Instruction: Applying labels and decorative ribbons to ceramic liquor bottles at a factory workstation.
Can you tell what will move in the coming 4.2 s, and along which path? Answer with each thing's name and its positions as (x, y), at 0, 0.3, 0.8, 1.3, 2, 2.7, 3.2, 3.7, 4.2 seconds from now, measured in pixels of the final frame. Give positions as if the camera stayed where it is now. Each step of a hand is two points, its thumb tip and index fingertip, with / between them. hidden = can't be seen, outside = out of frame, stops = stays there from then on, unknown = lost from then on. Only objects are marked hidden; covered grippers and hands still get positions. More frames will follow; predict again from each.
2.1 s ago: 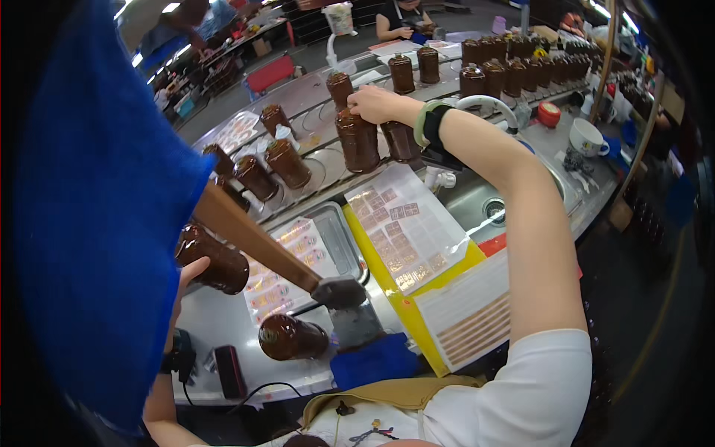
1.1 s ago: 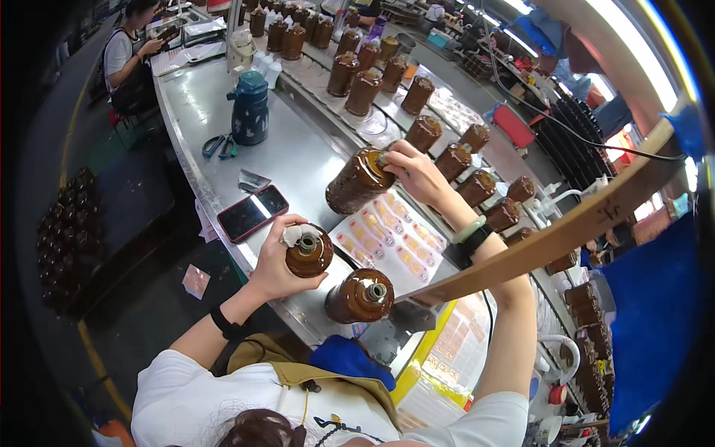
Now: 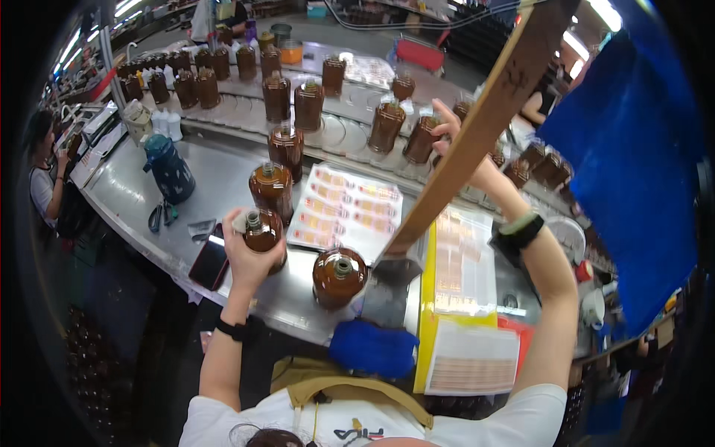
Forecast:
brown ceramic bottle: (338, 278) (338, 278) (359, 299) (395, 319) (394, 310) stops
gold-lettered label decal: hidden hidden hidden hidden (351, 245) (351, 263) (412, 296) (413, 322) (400, 308)
black and green squeegee: hidden (505, 279) (432, 335) (430, 335) (426, 334) (442, 317) (451, 314) (445, 324) (442, 291)
left hand: (280, 239)/(250, 210) (301, 284)/(245, 234) (353, 279)/(363, 265) (383, 281)/(394, 289) (370, 249)/(363, 234) (360, 264)/(360, 244) (386, 317)/(374, 261) (389, 348)/(378, 282) (401, 331)/(384, 286)
right hand: (438, 140)/(435, 103) (502, 255)/(499, 231) (416, 326)/(414, 304) (411, 321)/(414, 305) (404, 329)/(424, 298) (411, 313)/(422, 291) (423, 299)/(426, 295) (417, 315)/(422, 305) (418, 280)/(425, 272)

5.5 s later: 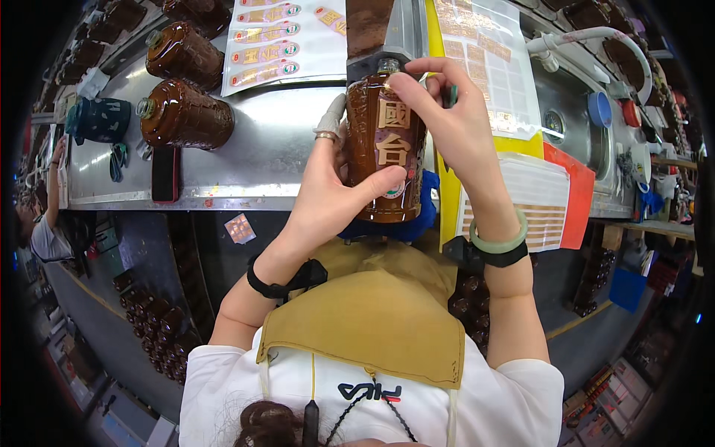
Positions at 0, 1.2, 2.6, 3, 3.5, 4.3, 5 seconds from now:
black and green squeegee: (449, 96) (447, 155) (442, 167) (445, 171) (466, 105) (476, 116) hidden
left hand: (401, 170)/(363, 107) (382, 152)/(351, 98) (375, 143)/(349, 95) (374, 140)/(351, 94) (398, 159)/(349, 93) (382, 128)/(347, 78) (399, 157)/(349, 88)
right hand: (394, 84)/(411, 74) (402, 144)/(430, 105) (393, 165)/(428, 106) (405, 160)/(425, 109) (466, 109)/(464, 74) (447, 109)/(449, 89) (396, 102)/(411, 75)

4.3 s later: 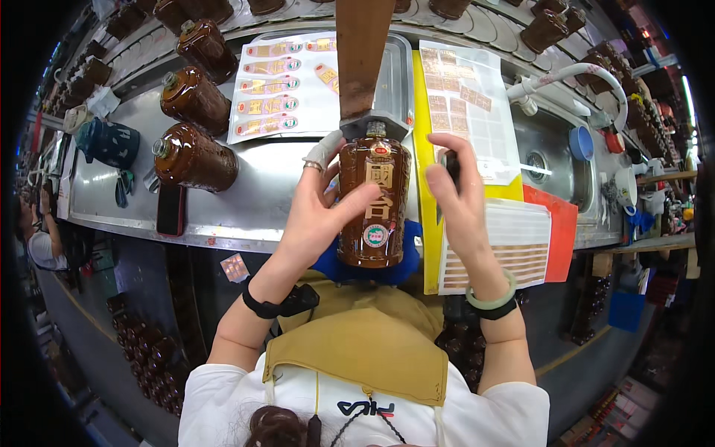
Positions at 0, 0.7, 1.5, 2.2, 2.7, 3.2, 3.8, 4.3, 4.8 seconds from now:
black and green squeegee: (450, 171) hidden hidden (422, 156) (421, 160) (430, 159) (426, 158) (430, 165) (431, 211)
left hand: (369, 185)/(340, 137) (384, 210)/(342, 146) (370, 160)/(356, 137) (371, 141)/(360, 127) (371, 144)/(362, 129) (374, 171)/(379, 141) (367, 201)/(368, 161) (383, 219)/(386, 179) (389, 215)/(356, 139)
right hand: (424, 167)/(427, 147) (381, 161)/(396, 135) (392, 161)/(398, 143) (393, 145)/(397, 143) (388, 148)/(396, 144) (407, 141)/(400, 145) (408, 141)/(397, 144) (415, 150)/(401, 140) (423, 186)/(407, 176)

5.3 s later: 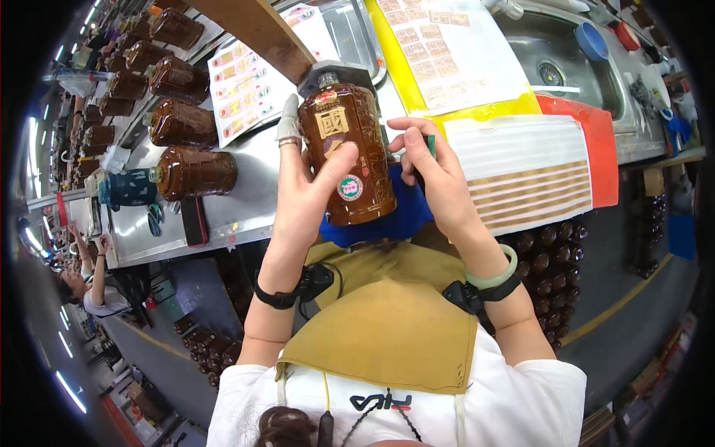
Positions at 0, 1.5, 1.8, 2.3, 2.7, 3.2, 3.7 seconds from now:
black and green squeegee: (427, 154) (398, 209) (401, 207) (408, 202) (411, 200) (414, 189) (414, 188)
left hand: (358, 155)/(303, 102) (365, 161)/(321, 122) (368, 161)/(324, 125) (373, 172)/(310, 115) (365, 162)/(311, 116) (365, 166)/(302, 116) (370, 166)/(309, 119)
right hand: (406, 132)/(391, 126) (395, 187)/(395, 175) (401, 186)/(400, 175) (409, 179)/(406, 167) (412, 175)/(410, 164) (417, 166)/(413, 154) (417, 165)/(412, 152)

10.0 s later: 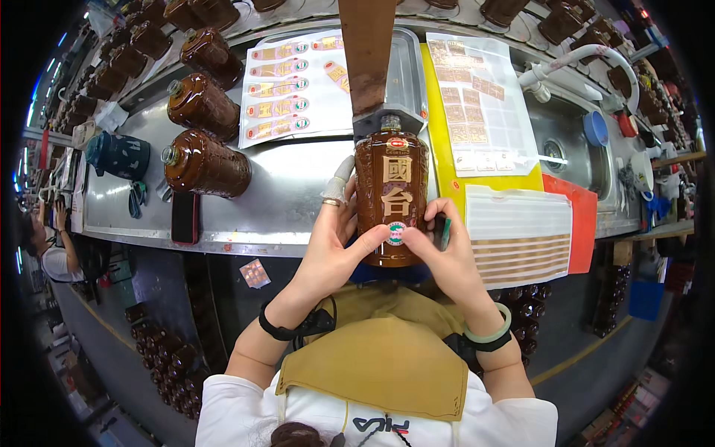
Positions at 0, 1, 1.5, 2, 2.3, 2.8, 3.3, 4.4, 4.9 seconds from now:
brown ceramic bottle: (392, 196) (392, 194) (394, 193) (394, 195) (392, 196) (386, 192) (394, 197) (387, 204) (380, 206)
gold-lettered label decal: (397, 191) (397, 188) (397, 190) (398, 190) (397, 189) (395, 175) (396, 189) (399, 201) (396, 203)
black and green squeegee: (441, 230) (447, 225) (453, 229) (450, 230) (464, 194) (367, 211) (429, 264) (424, 161) (400, 142)
left hand: (388, 231)/(350, 159) (404, 280)/(413, 225) (407, 258)/(398, 184) (414, 259)/(412, 180) (404, 225)/(395, 152) (292, 208)/(310, 145) (396, 288)/(402, 203) (375, 278)/(374, 205) (313, 242)/(320, 164)
right hand: (403, 229)/(426, 220) (424, 216)/(425, 217) (435, 207)/(428, 213) (446, 198)/(428, 208) (463, 175)/(450, 158) (381, 215)/(370, 195) (434, 273)/(443, 255) (432, 183)/(417, 176) (417, 173)/(398, 163)

